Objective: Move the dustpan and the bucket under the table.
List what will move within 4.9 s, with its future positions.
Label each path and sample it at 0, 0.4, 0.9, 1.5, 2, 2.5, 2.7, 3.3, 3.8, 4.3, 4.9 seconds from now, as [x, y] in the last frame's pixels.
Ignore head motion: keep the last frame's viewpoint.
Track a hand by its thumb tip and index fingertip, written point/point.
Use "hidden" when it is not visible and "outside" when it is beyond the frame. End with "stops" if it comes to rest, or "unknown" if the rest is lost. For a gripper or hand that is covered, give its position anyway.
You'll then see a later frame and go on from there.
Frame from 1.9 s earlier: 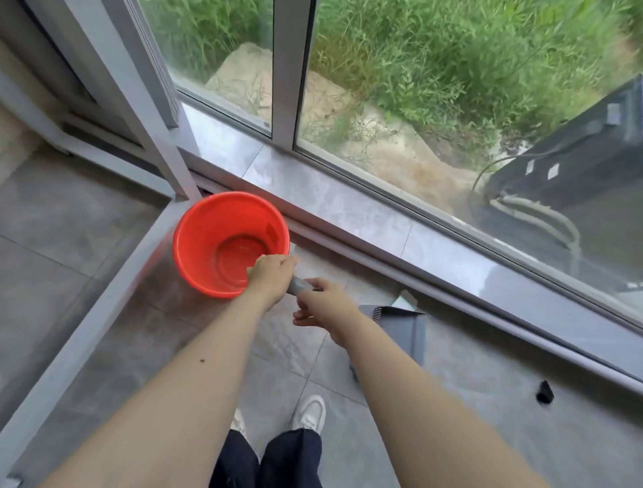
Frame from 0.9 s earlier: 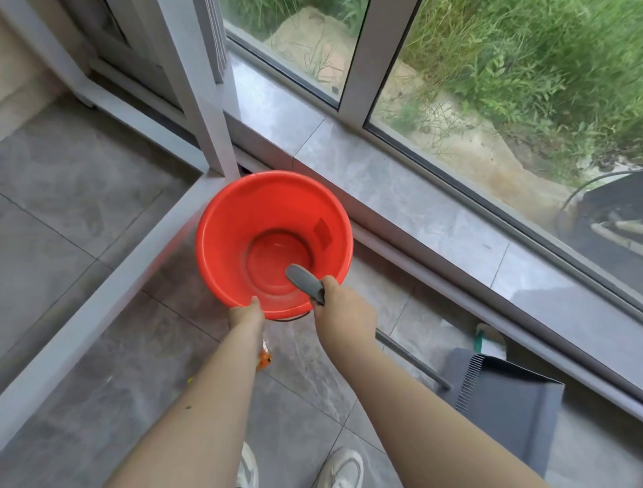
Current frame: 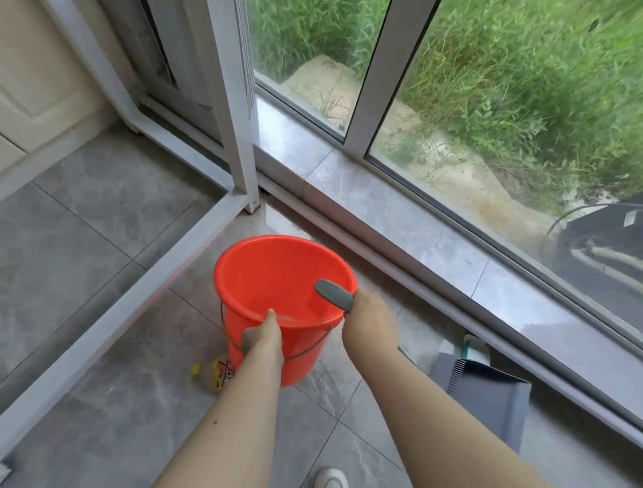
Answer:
red plastic bucket: [284, 300] [299, 316] outside hidden hidden hidden hidden hidden hidden hidden hidden
gray long-handled dustpan: [482, 400] [464, 380] [334, 440] outside outside outside outside outside outside outside outside
left hand: [273, 308]/[268, 327] [275, 338]/[273, 350] outside unknown
right hand: [361, 306]/[355, 304] [380, 360]/[363, 357] outside unknown

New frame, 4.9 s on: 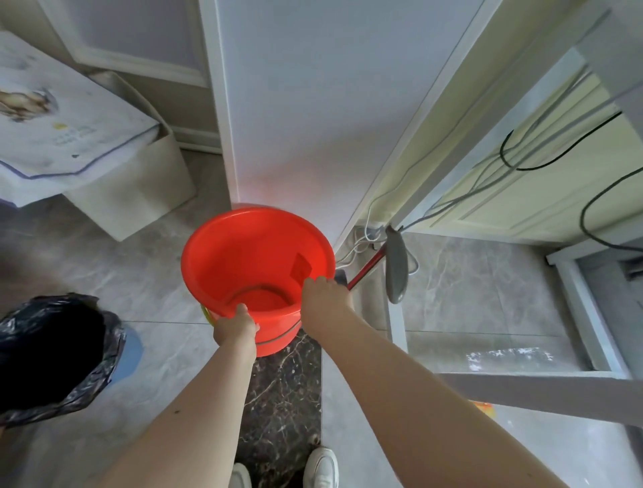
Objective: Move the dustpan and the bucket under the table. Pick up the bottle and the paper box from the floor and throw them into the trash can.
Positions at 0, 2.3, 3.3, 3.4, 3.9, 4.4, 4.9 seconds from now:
red plastic bucket: [258, 274] [249, 287] [245, 277] stops
left hand: [240, 305]/[227, 312] [241, 332]/[225, 339] [291, 347]/[283, 336] [306, 359]/[297, 341] [402, 472]/[385, 442] outside outside
right hand: [313, 302]/[310, 284] [279, 317]/[282, 312] [327, 347]/[325, 348] [342, 359]/[338, 360] outside outside outside

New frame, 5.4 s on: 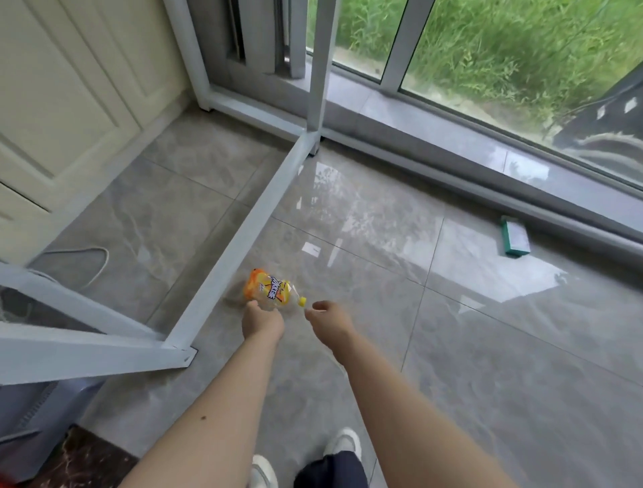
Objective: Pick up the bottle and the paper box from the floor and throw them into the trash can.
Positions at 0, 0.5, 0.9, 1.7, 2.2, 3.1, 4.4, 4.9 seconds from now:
plastic bottle with orange label: [271, 289] [271, 289] [271, 289] [279, 292] [316, 281] [501, 272] outside outside
left hand: [271, 309]/[255, 301] [274, 277]/[276, 271] [276, 281]/[268, 280] [272, 273]/[252, 278] [318, 259]/[292, 265] [519, 245]/[468, 236] outside/[642, 221] [638, 217]/[600, 210]
right hand: [308, 314]/[311, 309] [309, 279]/[312, 275] [299, 287]/[303, 282] [297, 295]/[301, 301] [332, 278]/[339, 288] [515, 283]/[530, 290] outside outside

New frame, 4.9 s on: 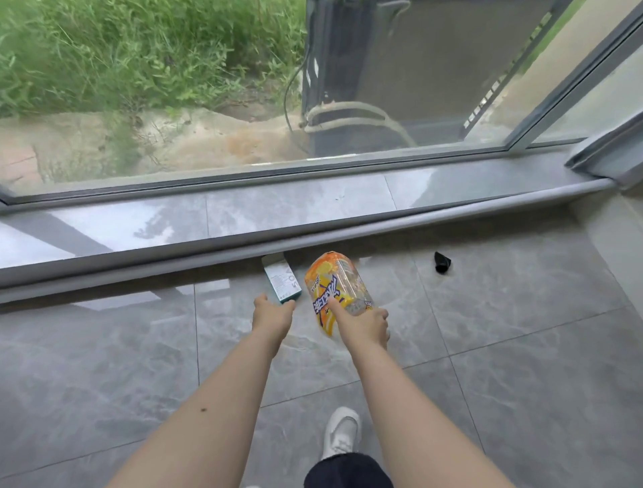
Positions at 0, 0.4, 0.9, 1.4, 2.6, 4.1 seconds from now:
plastic bottle with orange label: [338, 295] [333, 266] [323, 279] [312, 276] [293, 229] hidden
white and teal paper box: [281, 278] [281, 278] [281, 278] [282, 277] [238, 243] hidden
left hand: [291, 298]/[263, 294] [289, 281]/[272, 278] [291, 288]/[277, 287] [287, 280]/[273, 288] [246, 258]/[231, 263] outside
right hand: [332, 295]/[373, 313] [323, 273]/[355, 286] [314, 289]/[339, 297] [304, 289]/[326, 285] [284, 252]/[322, 245] unknown

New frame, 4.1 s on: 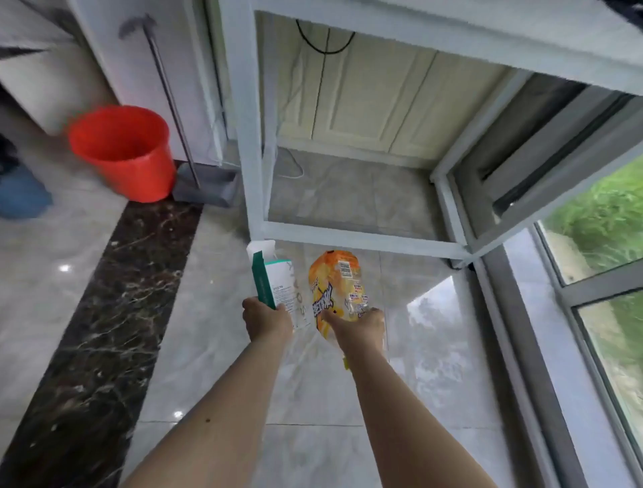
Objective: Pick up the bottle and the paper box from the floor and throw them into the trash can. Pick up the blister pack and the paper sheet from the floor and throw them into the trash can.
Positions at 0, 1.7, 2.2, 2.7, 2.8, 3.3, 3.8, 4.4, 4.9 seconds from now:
plastic bottle with orange label: [339, 294] outside outside outside outside outside outside outside hidden
white and teal paper box: [276, 283] outside outside outside outside outside outside outside outside
left hand: [278, 308]/[262, 304] outside outside outside outside outside outside [32, 98]/[44, 102] [95, 126]/[111, 132]
right hand: [322, 311]/[358, 313] outside unknown

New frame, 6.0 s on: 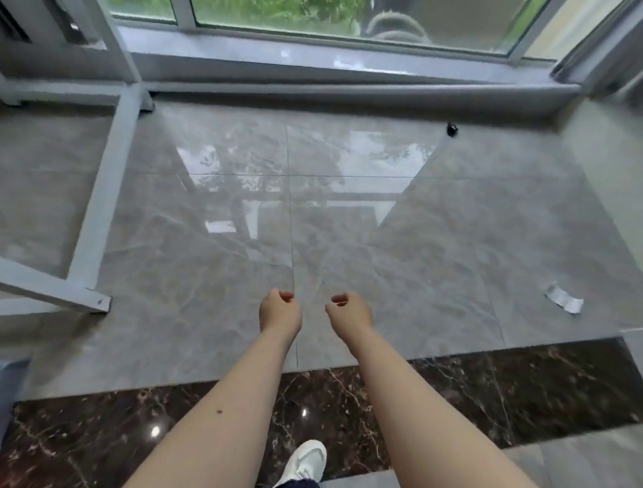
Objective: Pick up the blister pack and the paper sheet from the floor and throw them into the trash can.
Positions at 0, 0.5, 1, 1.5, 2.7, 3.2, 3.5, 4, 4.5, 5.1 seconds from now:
silver blister pack: [371, 345] [371, 345] [371, 345] [372, 347] [394, 340] [431, 355] [496, 374] [586, 380] [596, 310] outside
left hand: [288, 301]/[290, 295] [372, 317]/[372, 313] [376, 336]/[376, 332] [369, 327]/[365, 325] [392, 325]/[388, 320] [431, 335]/[420, 327] [495, 350]/[480, 340] [588, 351]/[573, 340] [606, 297]/[586, 284] outside
right hand: [328, 304]/[332, 299] [409, 335]/[407, 332] [398, 351]/[396, 348] [388, 351]/[390, 349] [405, 347]/[410, 341] [453, 365]/[458, 357] [527, 388]/[528, 377] [620, 401]/[625, 387] [628, 327]/[629, 319] outside

